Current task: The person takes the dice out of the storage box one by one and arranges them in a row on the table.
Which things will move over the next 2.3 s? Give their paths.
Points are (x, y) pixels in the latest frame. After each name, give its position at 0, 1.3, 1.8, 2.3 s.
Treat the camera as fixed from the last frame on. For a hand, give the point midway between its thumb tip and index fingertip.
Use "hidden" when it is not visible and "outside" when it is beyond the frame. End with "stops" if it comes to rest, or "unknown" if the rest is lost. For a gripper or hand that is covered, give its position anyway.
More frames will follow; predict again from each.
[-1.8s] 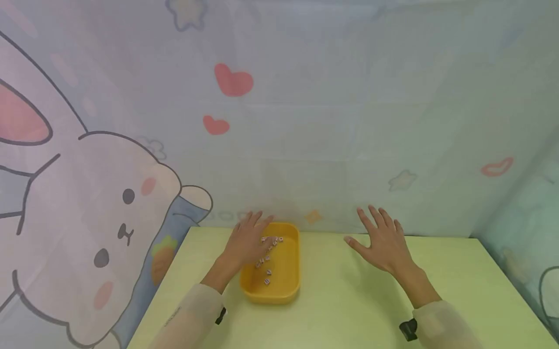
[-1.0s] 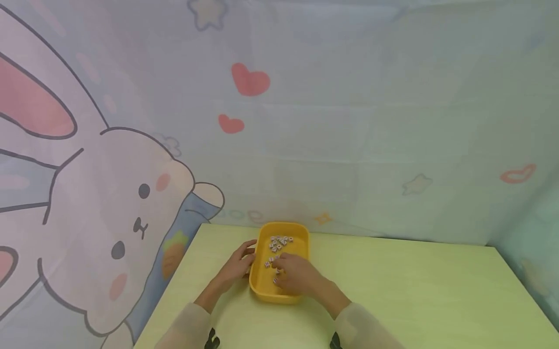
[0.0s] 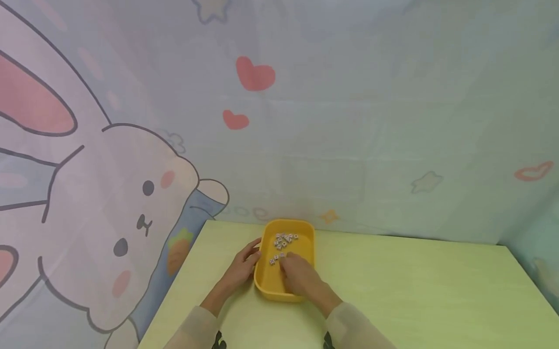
small white die: hidden (313, 248) (327, 265) (326, 269)
right hand: (283, 267) (308, 245) (323, 259) (322, 264)

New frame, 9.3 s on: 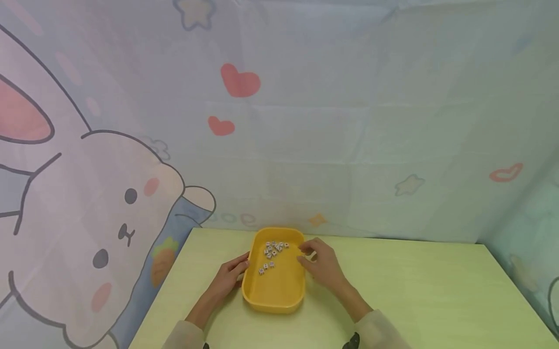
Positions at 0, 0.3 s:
right hand: (295, 249) (270, 250)

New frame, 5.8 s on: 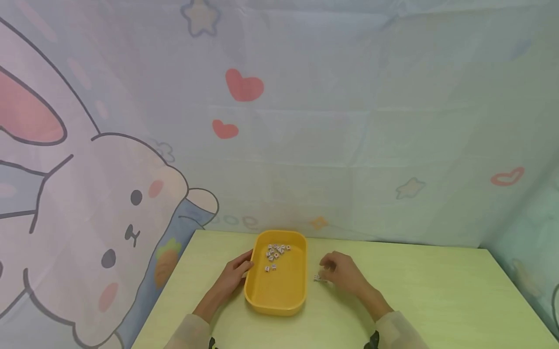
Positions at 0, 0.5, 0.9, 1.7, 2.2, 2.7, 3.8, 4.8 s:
small white die: (274, 267) (274, 267) (274, 266) (273, 266) (272, 266) (296, 255) (330, 274) hidden
right hand: (316, 263) (285, 248) (270, 255) (273, 266) (270, 259) (291, 251) (324, 269) (287, 249)

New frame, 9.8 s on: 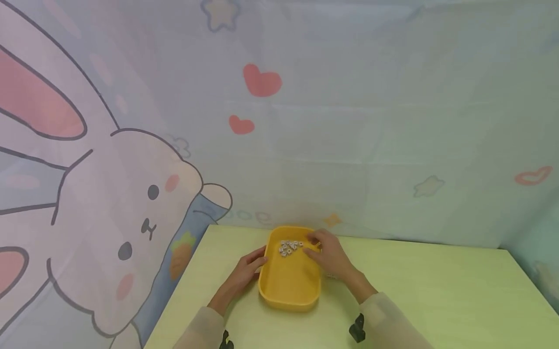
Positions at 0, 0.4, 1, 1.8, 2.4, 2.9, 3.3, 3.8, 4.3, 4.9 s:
small white die: hidden hidden hidden hidden hidden hidden (288, 257) (299, 254) (337, 257) (358, 281)
right hand: (301, 240) (289, 236) (285, 245) (285, 251) (289, 253) (290, 257) (286, 253) (296, 250) (331, 252) (351, 276)

